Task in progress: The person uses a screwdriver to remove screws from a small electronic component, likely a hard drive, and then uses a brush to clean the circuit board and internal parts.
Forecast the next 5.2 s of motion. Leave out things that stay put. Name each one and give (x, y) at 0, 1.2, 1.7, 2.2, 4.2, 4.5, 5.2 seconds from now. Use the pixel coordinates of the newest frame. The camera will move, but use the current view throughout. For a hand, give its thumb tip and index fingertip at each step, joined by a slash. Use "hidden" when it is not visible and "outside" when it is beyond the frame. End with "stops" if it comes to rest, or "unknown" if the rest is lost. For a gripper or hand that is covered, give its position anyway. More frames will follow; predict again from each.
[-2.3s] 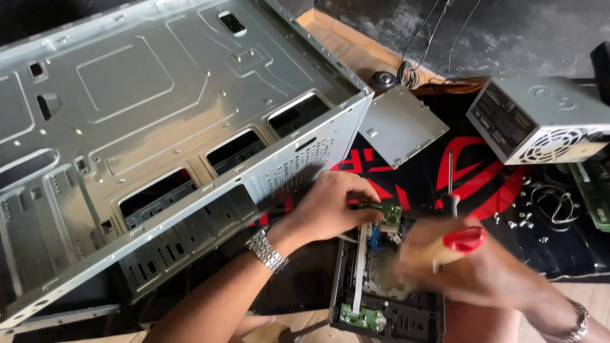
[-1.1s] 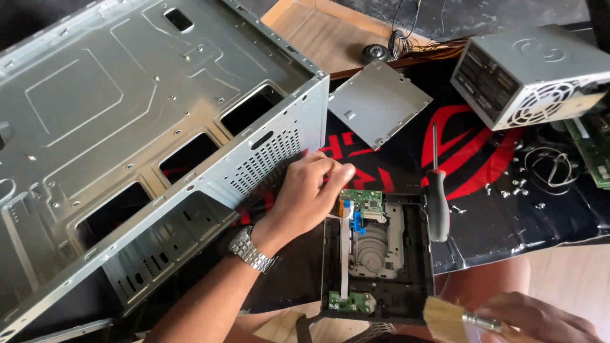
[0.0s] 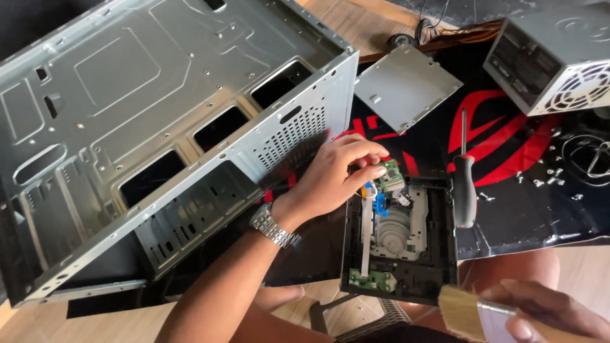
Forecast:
opened optical drive with green circuit boards: (398, 238) (360, 264) (347, 254) (312, 263) (361, 254) stops
wooden paintbrush with red handle tip: (510, 324) (428, 313) (418, 319) (423, 302) (491, 308) (500, 318) outside
right hand: (507, 316)/(487, 300) (399, 338)/(384, 305) (422, 312)/(386, 329) (413, 315)/(395, 304) (440, 302)/(446, 281) (448, 304)/(453, 282) outside

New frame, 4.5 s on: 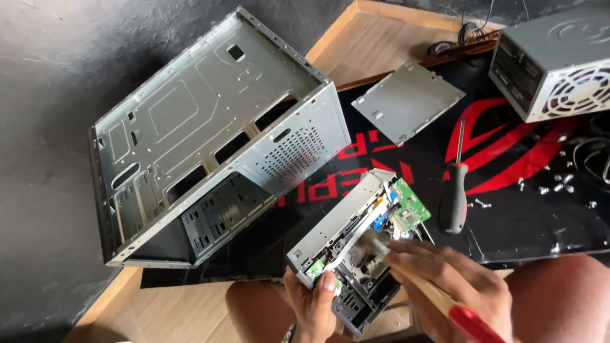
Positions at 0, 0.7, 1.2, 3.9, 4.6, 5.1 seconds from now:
wooden paintbrush with red handle tip: (429, 291) (431, 313) (470, 286) (396, 290) (389, 315) (381, 315)
left hand: (330, 277)/(312, 262) (328, 281)/(304, 255) (329, 278)/(305, 253) (350, 279)/(339, 259) (347, 289)/(334, 273) (339, 289)/(319, 265)
right hand: (390, 278)/(390, 258) outside/(398, 312) (437, 315)/(430, 271) (384, 317)/(366, 305) (383, 322)/(378, 305) (370, 322)/(376, 312)

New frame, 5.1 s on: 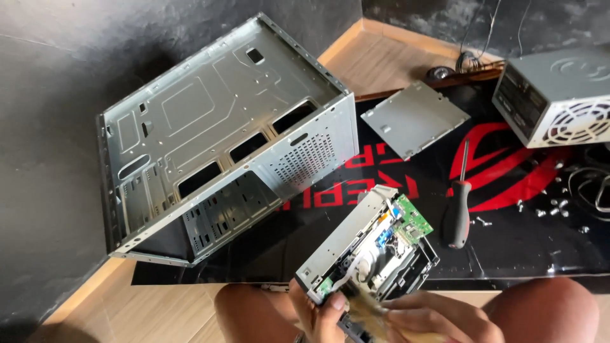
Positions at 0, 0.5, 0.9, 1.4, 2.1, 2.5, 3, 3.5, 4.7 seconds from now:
opened optical drive with green circuit boards: (368, 259) (369, 257) (366, 259) (365, 257) (365, 257) (364, 259) (325, 267) (303, 279) (340, 235)
wooden paintbrush with red handle tip: (396, 321) (384, 324) (441, 305) (438, 294) (417, 293) (416, 297) (495, 266) (396, 212) (400, 208)
left hand: (345, 295)/(325, 270) (341, 297)/(345, 295) (337, 293)/(328, 284) (334, 288)/(312, 268) (343, 299)/(330, 286) (340, 294)/(313, 275) (278, 276)/(277, 269) (247, 275)/(253, 278) (291, 211)/(282, 226)
right hand: (386, 327)/(389, 318) outside/(384, 335) (396, 296)/(400, 282) (395, 290)/(393, 279) (385, 308)/(369, 266) (406, 319)/(385, 292) (466, 286)/(488, 252) (423, 229)/(378, 203) (370, 181)/(363, 161)

